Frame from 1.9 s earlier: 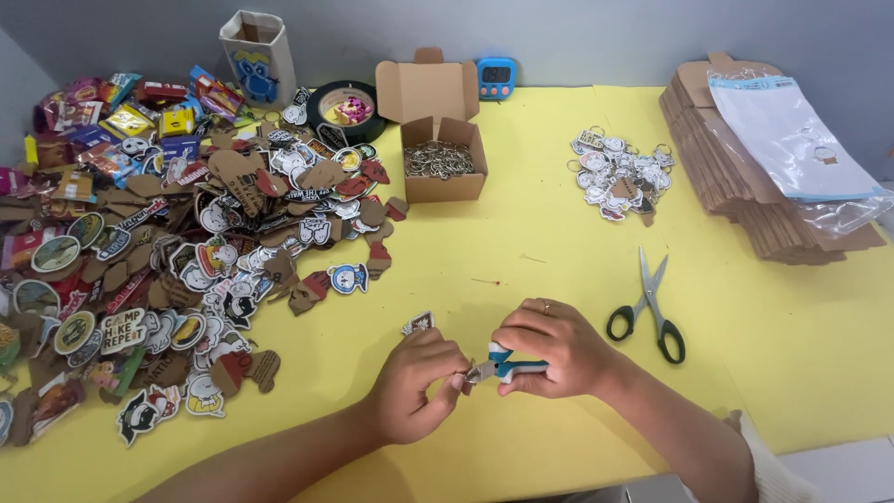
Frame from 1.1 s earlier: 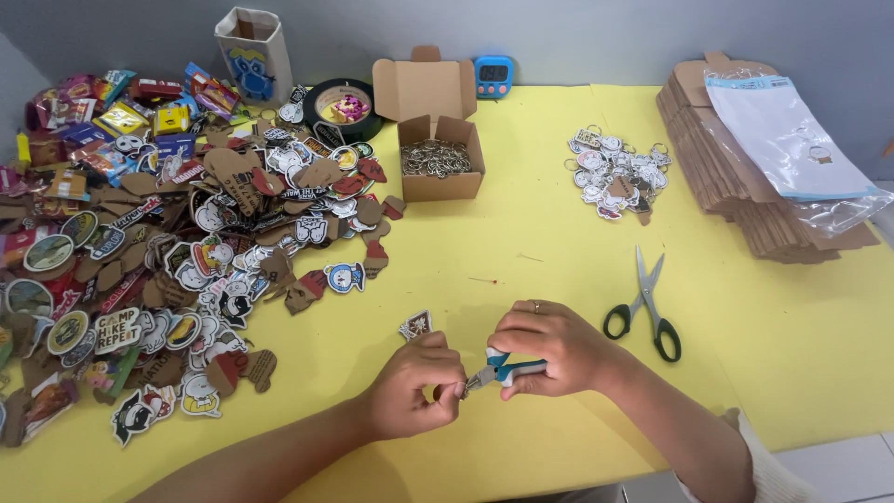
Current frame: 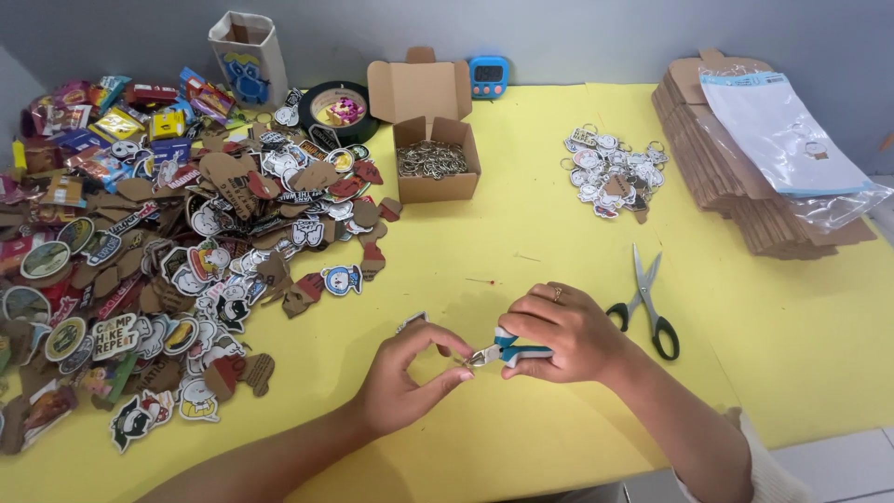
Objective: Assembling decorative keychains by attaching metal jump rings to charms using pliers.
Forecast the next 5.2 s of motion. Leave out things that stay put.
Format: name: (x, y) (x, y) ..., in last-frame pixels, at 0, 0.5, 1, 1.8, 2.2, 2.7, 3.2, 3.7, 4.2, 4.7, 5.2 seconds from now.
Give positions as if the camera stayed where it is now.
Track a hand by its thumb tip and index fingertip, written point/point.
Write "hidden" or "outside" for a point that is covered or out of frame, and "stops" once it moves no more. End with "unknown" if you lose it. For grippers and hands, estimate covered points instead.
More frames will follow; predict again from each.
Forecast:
metal key ring with chain: (468, 363) (468, 364) (463, 356) (468, 365) (468, 357) (465, 367) (467, 347) (468, 347) (463, 348) (459, 343) (478, 337)
left hand: (472, 371)/(468, 356) (470, 364)/(467, 365) (460, 356)/(455, 362) (469, 359)/(470, 363) (466, 356)/(472, 355) (469, 356)/(476, 358) (469, 352)/(451, 334) (467, 354)/(462, 342) (458, 348)/(459, 345) (457, 343)/(450, 338) (445, 332)/(440, 314)
right hand: (498, 374)/(506, 329) (498, 370)/(507, 325) (497, 369)/(502, 324) (481, 360)/(477, 348) (475, 346)/(479, 349) (477, 350)/(475, 349) (479, 346)/(482, 343) (477, 352)/(485, 334) (466, 358)/(465, 339) (467, 345)/(469, 340) (481, 331)/(481, 328)

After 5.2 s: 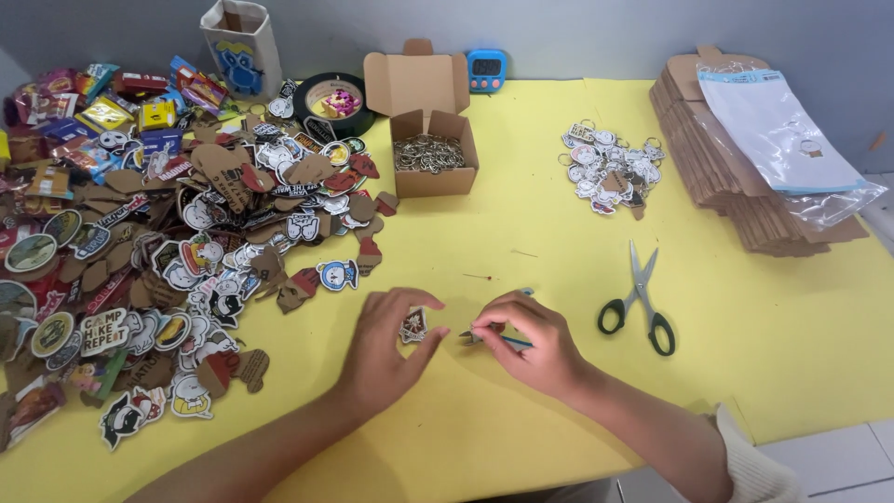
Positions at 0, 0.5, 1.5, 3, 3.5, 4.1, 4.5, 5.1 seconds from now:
white cartoon cardboard charm: (412, 326) (412, 321) (442, 342) (443, 335) stops
left hand: (443, 327)/(439, 309) (421, 333)/(417, 313) (455, 356)/(446, 343) (449, 350)/(449, 332) (449, 350)/(451, 338) (448, 349)/(451, 338) (446, 348)/(452, 328) (447, 347)/(450, 339)
right hand: (480, 326)/(480, 324) (479, 326)/(477, 325) (463, 336)/(467, 341) (466, 339)/(469, 340) stops

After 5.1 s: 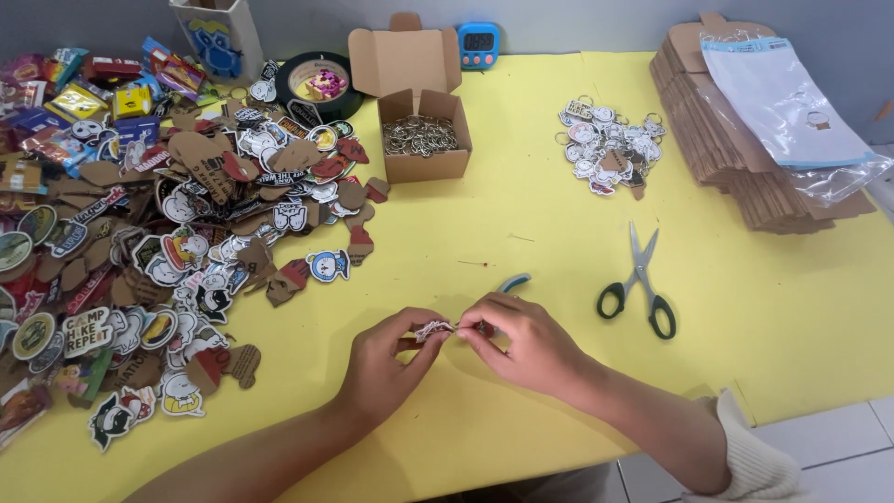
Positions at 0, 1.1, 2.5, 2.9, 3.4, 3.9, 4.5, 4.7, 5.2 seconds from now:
white cartoon cardboard charm: (433, 330) (429, 349) (436, 334) (435, 332) (435, 330) (438, 343) stops

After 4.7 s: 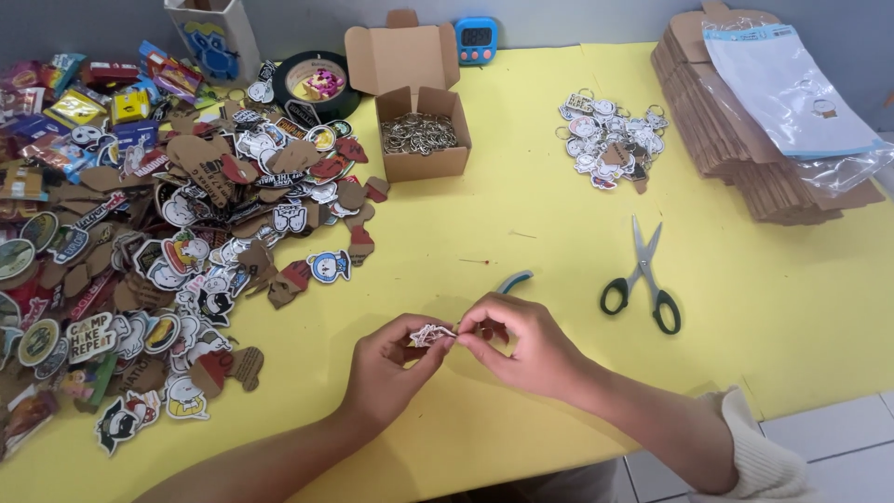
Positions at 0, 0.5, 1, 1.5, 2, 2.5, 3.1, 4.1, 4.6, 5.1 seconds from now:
metal key ring with chain: (458, 333) (459, 336) (459, 344) (463, 348) (462, 347) (461, 343) (462, 360) (459, 373) (465, 381) (468, 385)
white cartoon cardboard charm: (432, 334) (434, 340) (437, 348) (439, 352) (440, 351) (436, 347) (442, 370) (438, 390) stops
left hand: (448, 344)/(448, 333) (447, 351)/(448, 333) (452, 357)/(442, 343) (453, 359)/(450, 356) (452, 361)/(449, 353) (450, 358)/(438, 356) (454, 374)/(449, 362) (460, 387)/(451, 378) (458, 392)/(455, 382) (445, 385)/(460, 376)
right hand: (462, 338)/(463, 335) (466, 337)/(467, 336) (465, 344)/(471, 346) (468, 351)/(483, 355) (466, 346)/(472, 347) (468, 346)/(467, 335) (466, 363)/(465, 352) (462, 381)/(463, 365) (464, 384)/(468, 375) (467, 382)/(473, 371)

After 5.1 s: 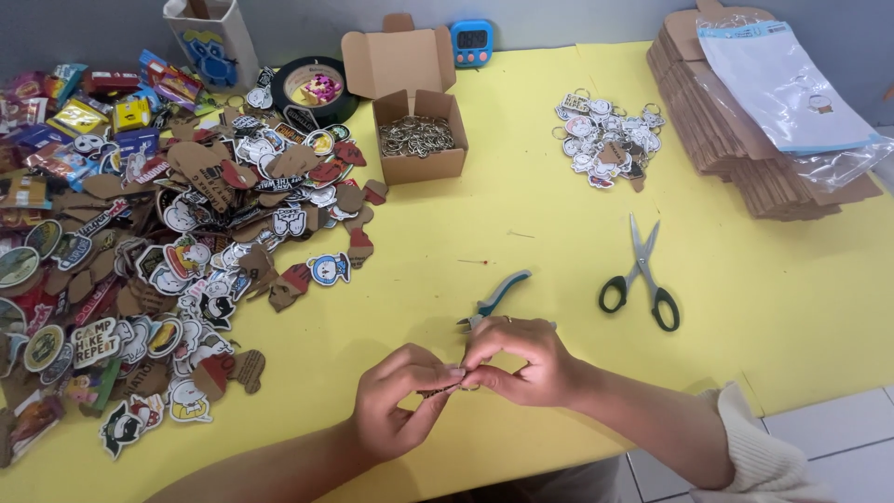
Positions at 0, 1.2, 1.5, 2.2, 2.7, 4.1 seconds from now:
metal key ring with chain: (465, 383) (449, 335) (451, 347) (450, 348) (452, 357) (453, 346)
white cartoon cardboard charm: (437, 391) (424, 340) (436, 346) (436, 348) (440, 358) (426, 341)
left hand: (443, 384)/(457, 374) (436, 339)/(438, 336) (441, 351)/(444, 351) (441, 352)/(442, 351) (451, 366)/(443, 359) (444, 343)/(438, 338)
right hand: (464, 380)/(470, 369) (453, 334)/(450, 327) (456, 349)/(456, 340) (454, 355)/(458, 345) (455, 354)/(454, 344) (460, 335)/(458, 333)

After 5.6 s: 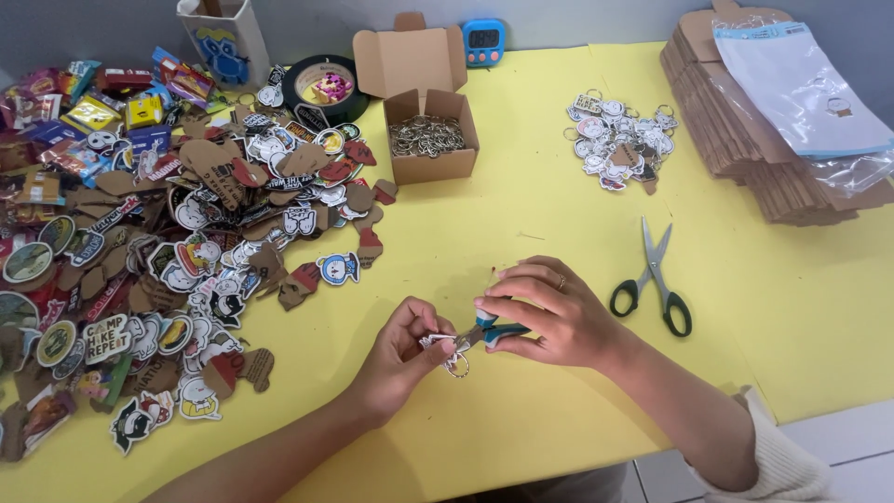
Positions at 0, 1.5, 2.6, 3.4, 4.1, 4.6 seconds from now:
teal-handled pliers: (487, 331) (487, 341) (492, 349) (492, 358) (494, 362) (495, 355)
metal key ring with chain: (458, 365) (457, 374) (457, 384) (457, 394) (459, 400) (464, 389)
white cartoon cardboard charm: (439, 344) (439, 348) (441, 352) stops
left hand: (451, 344)/(431, 335) (451, 350)/(427, 344) (458, 359)/(419, 341) (460, 368)/(422, 344) stops
right hand: (483, 344)/(482, 304) (485, 360)/(481, 313) (491, 372)/(483, 324) (495, 382)/(483, 334) (497, 381)/(486, 338) (498, 376)/(486, 329)

